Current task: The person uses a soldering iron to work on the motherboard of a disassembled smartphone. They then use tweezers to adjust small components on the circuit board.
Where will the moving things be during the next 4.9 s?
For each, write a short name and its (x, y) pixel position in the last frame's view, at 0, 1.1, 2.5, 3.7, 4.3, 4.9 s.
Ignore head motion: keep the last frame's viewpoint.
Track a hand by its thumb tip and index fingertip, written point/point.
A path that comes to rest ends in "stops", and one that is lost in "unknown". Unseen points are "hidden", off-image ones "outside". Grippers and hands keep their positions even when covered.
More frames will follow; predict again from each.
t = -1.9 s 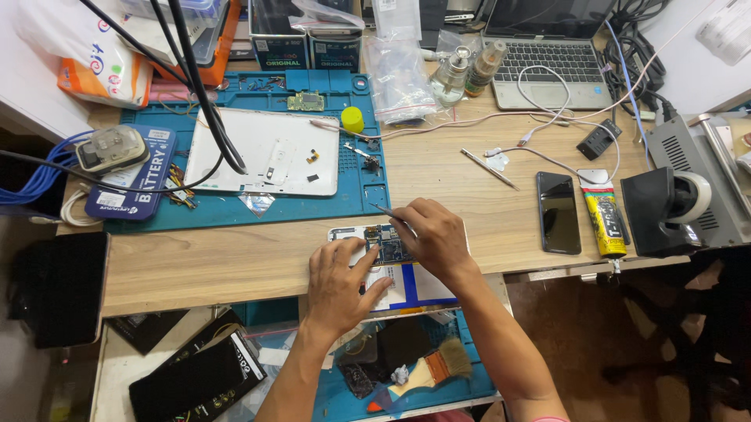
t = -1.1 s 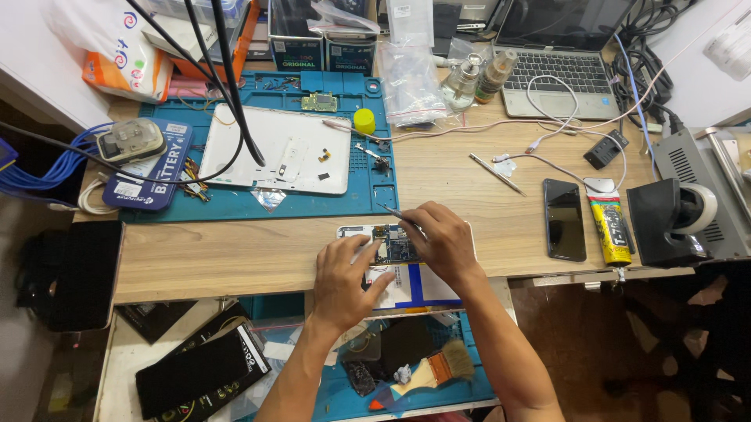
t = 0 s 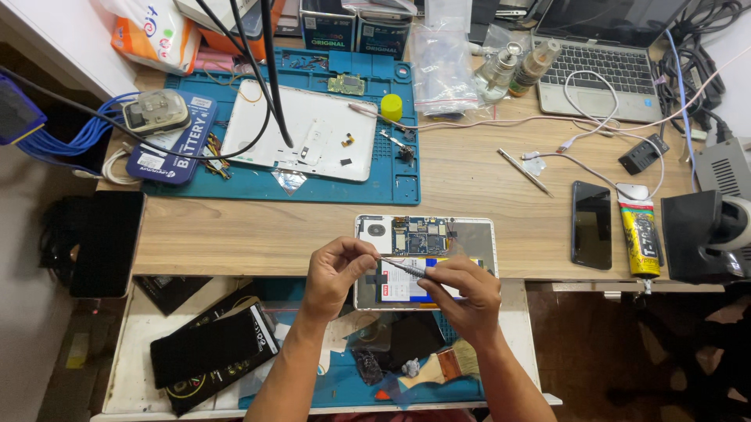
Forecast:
metal tweezers: (408, 270) (426, 274) (470, 258) (434, 220) (429, 218) (423, 217)
left hand: (375, 263)/(374, 260) (391, 276)/(390, 272) (406, 258)/(404, 241) stops
right hand: (423, 286)/(426, 279) (432, 286)/(441, 277) (470, 268)/(482, 260) (423, 228)/(430, 222) (422, 229)/(426, 220) (420, 227)/(422, 219)

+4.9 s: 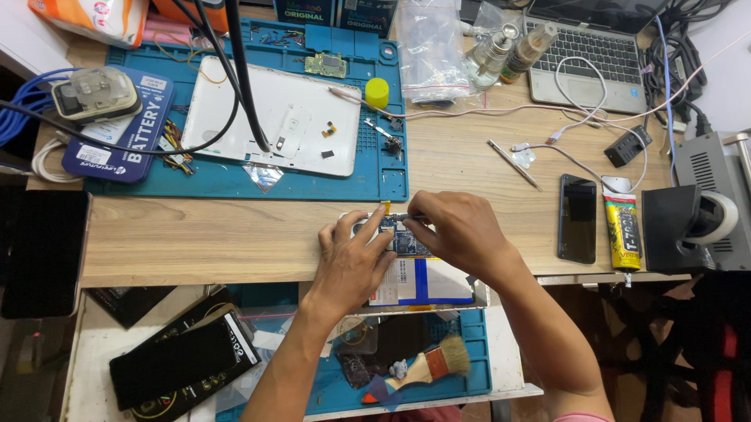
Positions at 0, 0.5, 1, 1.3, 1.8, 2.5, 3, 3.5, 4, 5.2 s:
metal tweezers: (415, 218) (407, 213) (401, 212) (394, 214) (394, 212) (397, 213) stops
right hand: (412, 229)/(415, 220) (407, 220)/(408, 218) (401, 221)/(403, 211) (400, 221)/(406, 216) (402, 218)/(408, 211) (400, 227)/(400, 210) (404, 222)/(417, 213) (405, 221)/(412, 212) (403, 221)/(415, 213) (405, 221)/(403, 210)

